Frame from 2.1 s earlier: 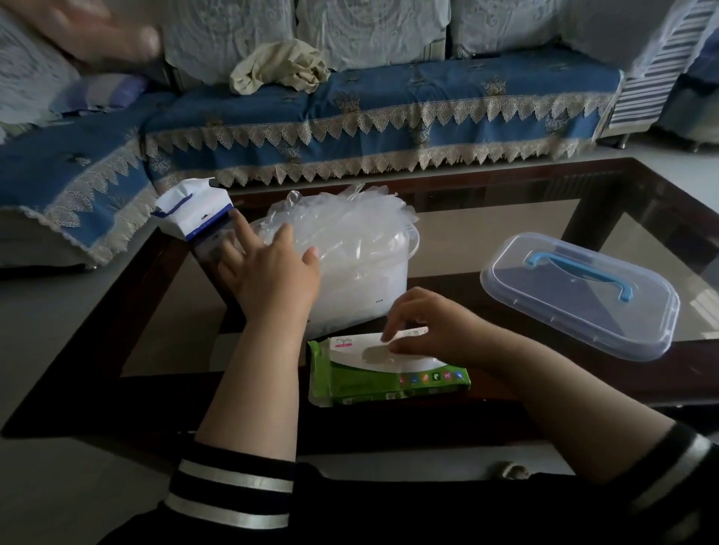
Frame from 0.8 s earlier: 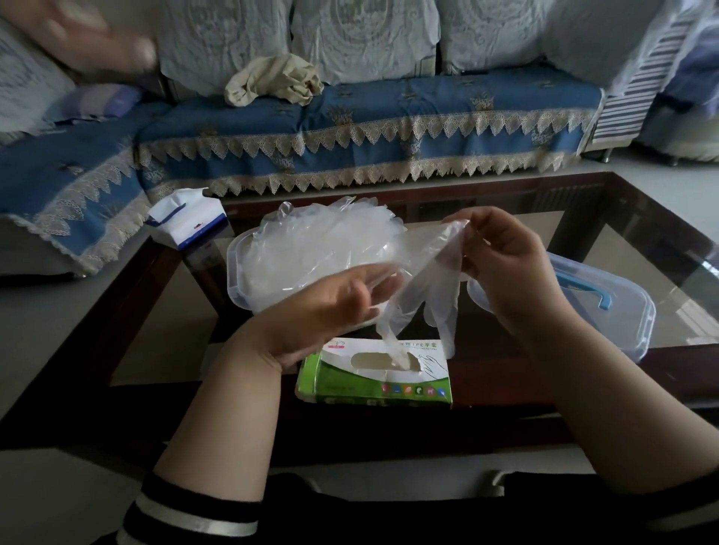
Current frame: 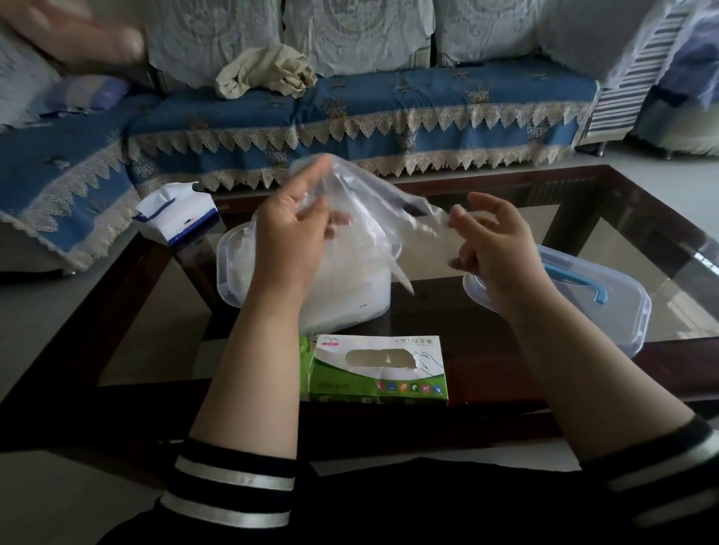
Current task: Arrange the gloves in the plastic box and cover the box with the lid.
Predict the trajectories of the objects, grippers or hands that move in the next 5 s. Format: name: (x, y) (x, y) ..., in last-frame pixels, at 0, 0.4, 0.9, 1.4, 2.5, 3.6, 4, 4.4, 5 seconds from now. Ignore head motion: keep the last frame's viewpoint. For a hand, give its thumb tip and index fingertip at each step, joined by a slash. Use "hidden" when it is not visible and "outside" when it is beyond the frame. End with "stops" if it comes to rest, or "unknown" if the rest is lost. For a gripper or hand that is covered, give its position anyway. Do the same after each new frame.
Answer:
clear disposable plastic glove: (376, 214) (320, 241) hidden hidden hidden hidden hidden hidden hidden
clear disposable plastic glove: hidden hidden hidden hidden (415, 325) (382, 238) (306, 209) (323, 205) hidden
clear disposable plastic glove: hidden hidden hidden hidden hidden (332, 355) (288, 356) (276, 362) (263, 329)
left hand: (327, 200)/(328, 162) (286, 217)/(261, 198) (274, 228)/(268, 225) (379, 373)/(375, 312) (420, 282)/(409, 265) (311, 212)/(314, 186) (246, 225)/(259, 217) (265, 247)/(270, 245) (234, 208)/(244, 203)
right hand: (450, 215)/(464, 203) (380, 297)/(392, 298) (380, 360)/(363, 361) (372, 366)/(362, 363) (430, 248)/(421, 245) (424, 215)/(417, 194) (327, 179)/(323, 161) (274, 260)/(281, 231) (276, 203)/(295, 214)

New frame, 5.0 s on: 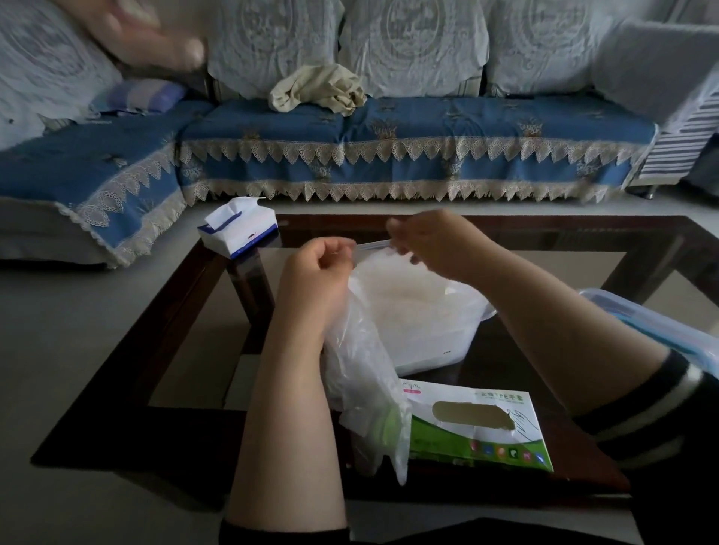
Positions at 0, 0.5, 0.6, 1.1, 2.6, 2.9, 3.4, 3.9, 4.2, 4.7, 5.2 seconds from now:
clear disposable plastic glove: (365, 376) (386, 365) (393, 340) (400, 287) (318, 245) (349, 233) (377, 263) (400, 269) hidden hidden hidden
left hand: (345, 243)/(356, 239) (354, 208)/(346, 202) (356, 207)/(347, 204) (376, 244)/(366, 238) (292, 210)/(304, 204) (285, 207)/(319, 212) (339, 263)/(329, 216) (360, 273)/(356, 257) (389, 313)/(382, 250) (376, 285)/(374, 267) (461, 426)/(456, 386)
right hand: (382, 239)/(391, 249) (380, 282)/(387, 288) (383, 258)/(385, 265) (421, 207)/(409, 218) (384, 144)/(328, 218) (374, 183)/(369, 198) (363, 240)/(366, 210) (392, 204)/(407, 168) (421, 316)/(394, 251) (423, 266)/(428, 248) (458, 464)/(445, 410)

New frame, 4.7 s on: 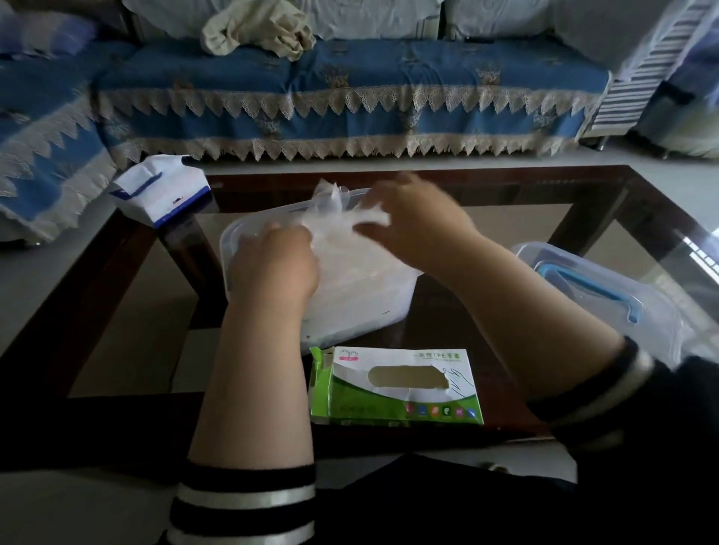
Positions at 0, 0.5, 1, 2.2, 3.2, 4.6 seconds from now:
clear plastic lid with blue handle: (595, 301) (595, 301) (595, 301) (588, 289) (340, 190) (322, 259)
left hand: (304, 252)/(304, 231) (390, 395)/(389, 353) (368, 307)/(352, 265) (530, 260)/(484, 251) (253, 184)/(265, 215) (222, 271)/(219, 262)
right hand: (352, 228)/(359, 208) (394, 429)/(384, 376) (465, 324)/(463, 310) (662, 324)/(711, 314) (417, 148)/(413, 160) (383, 271)/(403, 227)

